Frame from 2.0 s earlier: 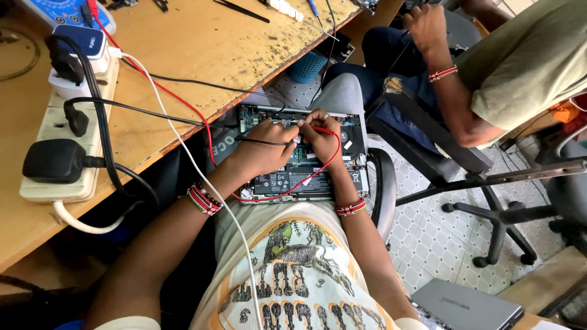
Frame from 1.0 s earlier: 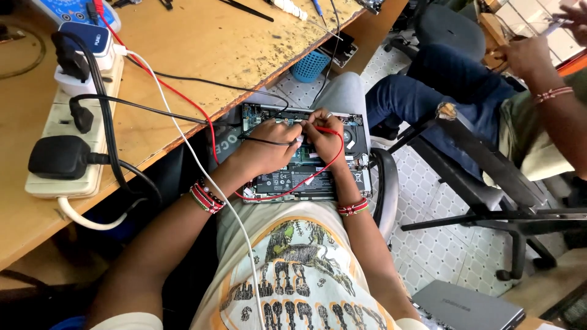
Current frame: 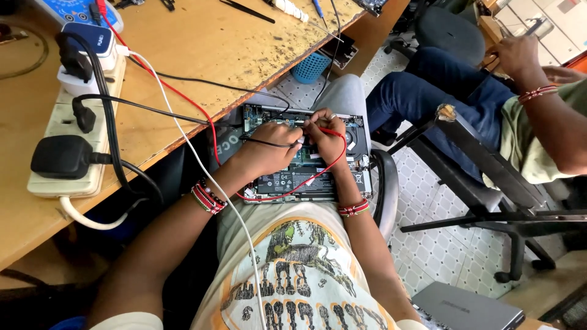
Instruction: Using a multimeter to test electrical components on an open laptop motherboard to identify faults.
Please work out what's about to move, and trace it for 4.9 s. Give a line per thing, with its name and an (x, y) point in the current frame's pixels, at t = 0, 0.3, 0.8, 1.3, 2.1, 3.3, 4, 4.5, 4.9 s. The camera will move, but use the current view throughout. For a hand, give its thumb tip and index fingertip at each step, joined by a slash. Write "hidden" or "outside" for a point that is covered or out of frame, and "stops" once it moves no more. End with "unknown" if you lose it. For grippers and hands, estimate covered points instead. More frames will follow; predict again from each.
left hand: (297, 144)/(301, 140) (297, 144)/(304, 135) (298, 142)/(309, 127) (297, 142)/(310, 126) (297, 143)/(308, 127) (297, 143)/(309, 126) (296, 143)/(311, 123) (296, 143)/(310, 125) (298, 143)/(310, 128)

